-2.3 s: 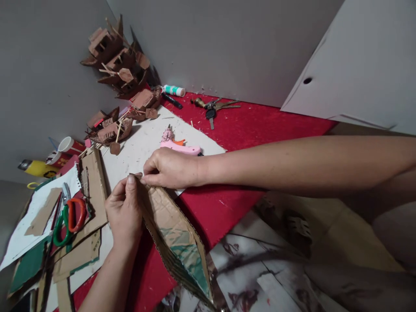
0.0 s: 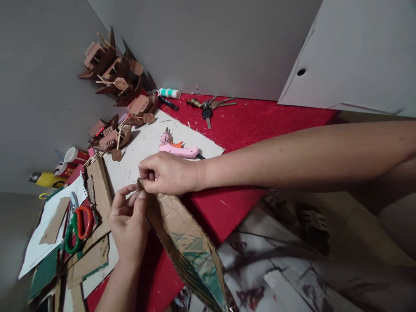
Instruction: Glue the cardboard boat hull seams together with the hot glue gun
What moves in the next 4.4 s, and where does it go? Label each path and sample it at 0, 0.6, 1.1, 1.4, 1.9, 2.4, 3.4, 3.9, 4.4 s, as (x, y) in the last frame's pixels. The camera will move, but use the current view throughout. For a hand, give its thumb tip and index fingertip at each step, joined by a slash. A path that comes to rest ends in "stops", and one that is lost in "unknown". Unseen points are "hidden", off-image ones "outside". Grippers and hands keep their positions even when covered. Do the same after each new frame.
cardboard boat hull: (188, 246) (188, 249) (188, 251) (183, 247) (176, 241) (173, 241) (149, 240) (85, 277) (85, 284)
pink hot glue gun: (176, 148) (176, 148) (176, 148) (176, 148) (176, 148) (176, 148) (169, 153) (147, 130) (141, 170)
left hand: (145, 192)/(138, 186) (143, 193)/(138, 190) (141, 191)/(137, 191) (139, 193)/(136, 194) (128, 192)/(128, 192) (145, 194)/(144, 190) (125, 194)/(122, 186) (69, 225)/(91, 208) (70, 214)/(110, 218)
right hand: (147, 184)/(147, 185) (146, 185)/(146, 191) (143, 189)/(144, 194) (133, 196)/(145, 194) (148, 191)/(158, 195) (151, 193)/(163, 194) (162, 163)/(174, 147) (144, 155)/(146, 150) (120, 216)/(95, 219)

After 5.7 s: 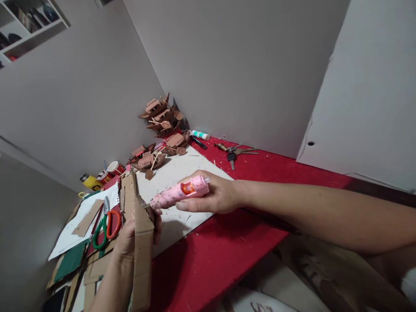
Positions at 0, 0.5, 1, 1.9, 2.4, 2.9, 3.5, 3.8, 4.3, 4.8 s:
cardboard boat hull: (142, 251) (140, 253) (140, 246) (165, 246) (169, 252) (173, 254) (179, 254) (179, 254) (182, 255) (185, 258)
left hand: (149, 210)/(158, 214) (147, 212)/(152, 215) (139, 204)/(146, 203) (150, 207)/(153, 206) (154, 210)/(155, 207) (158, 210)/(158, 208) (161, 208)/(160, 207) (162, 207)/(161, 206) (164, 207)/(163, 201) (165, 207)/(166, 202)

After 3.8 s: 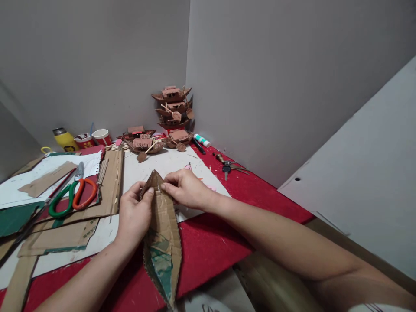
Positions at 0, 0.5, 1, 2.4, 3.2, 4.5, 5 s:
cardboard boat hull: (162, 239) (165, 242) (166, 245) (169, 250) (169, 260) (155, 261) (158, 245)
right hand: (164, 186)/(170, 195) (164, 189)/(173, 195) (164, 192)/(171, 198) (162, 197)/(166, 197) (164, 189)/(159, 191) (172, 193)/(164, 193) (176, 176)/(172, 173)

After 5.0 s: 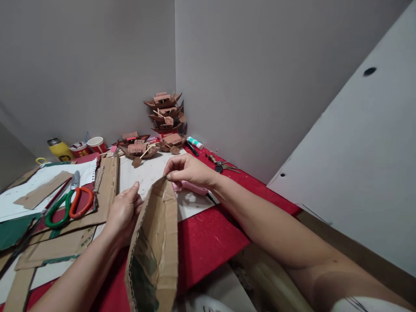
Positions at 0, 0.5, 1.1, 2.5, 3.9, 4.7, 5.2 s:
cardboard boat hull: (155, 247) (155, 252) (160, 239) (166, 231) (171, 257) (156, 249) (159, 249)
left hand: (145, 184)/(137, 198) (169, 202)/(160, 190) (159, 199)/(157, 197) (155, 189)/(155, 197) (164, 205)/(160, 208) (157, 201)/(156, 203) (156, 200)/(156, 206)
right hand: (169, 180)/(166, 177) (171, 188)/(165, 190) (159, 180)/(155, 172) (162, 189)/(161, 194) (164, 201)/(160, 198) (163, 191)/(155, 183) (161, 198)/(162, 198)

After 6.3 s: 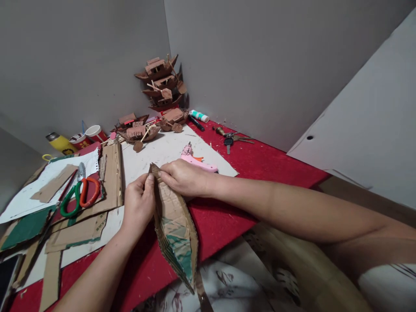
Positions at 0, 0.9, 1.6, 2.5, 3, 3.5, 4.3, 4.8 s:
cardboard boat hull: (176, 229) (137, 228) (132, 228) (140, 230) (141, 242) (143, 259) (161, 248) (161, 245)
pink hot glue gun: (194, 161) (194, 161) (190, 162) (219, 151) hidden (206, 213) (193, 196) (188, 198)
left hand: (155, 176)/(161, 186) (136, 164)/(142, 166) (133, 170)/(131, 171) (141, 176)/(138, 174) unknown
right hand: (159, 174)/(164, 185) (165, 157)/(159, 153) (188, 172)/(195, 159) (204, 164)/(211, 167) (208, 239)/(159, 205) unknown

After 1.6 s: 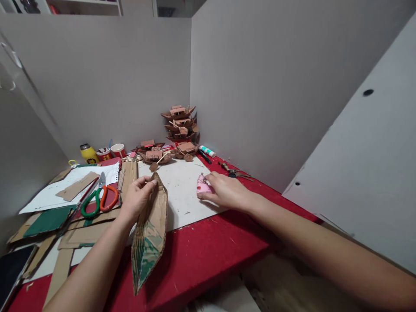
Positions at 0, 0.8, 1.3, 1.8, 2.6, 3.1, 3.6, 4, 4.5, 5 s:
cardboard boat hull: (150, 231) (156, 235) (161, 242) (167, 251) (177, 251) (176, 249) (176, 244) (177, 244) (172, 247) (178, 252)
pink hot glue gun: (203, 185) (231, 178) (243, 207) (228, 205) (214, 204) (209, 206) (207, 212) (204, 216) (215, 188) (199, 199)
right hand: (200, 194)/(206, 184) (218, 187)/(222, 191) (227, 225)/(198, 200) unknown

